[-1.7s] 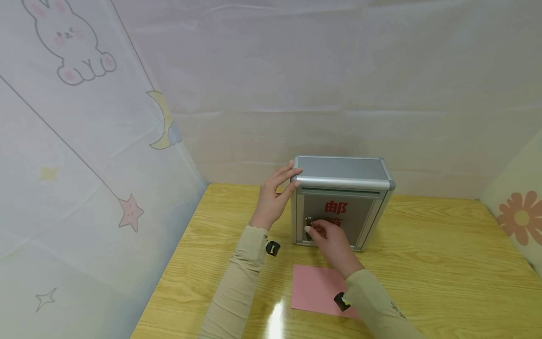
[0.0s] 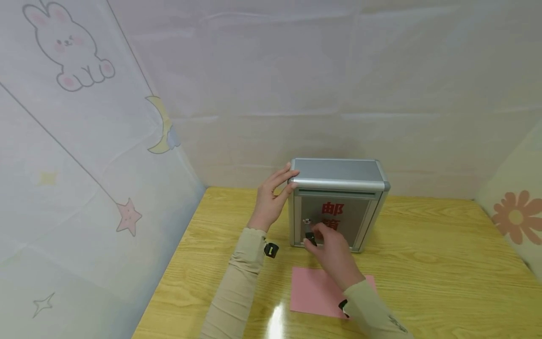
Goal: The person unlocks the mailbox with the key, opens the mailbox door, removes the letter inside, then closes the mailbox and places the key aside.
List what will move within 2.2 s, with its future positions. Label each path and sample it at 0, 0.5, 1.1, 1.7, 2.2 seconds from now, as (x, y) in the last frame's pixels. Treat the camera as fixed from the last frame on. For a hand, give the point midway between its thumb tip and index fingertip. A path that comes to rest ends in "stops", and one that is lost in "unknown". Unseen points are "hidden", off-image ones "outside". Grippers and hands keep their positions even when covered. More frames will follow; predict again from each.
keys with black heads: (310, 236) (345, 259) (387, 266) (381, 278) (380, 277)
right hand: (313, 239) (347, 261) (392, 269) (387, 285) (385, 285)

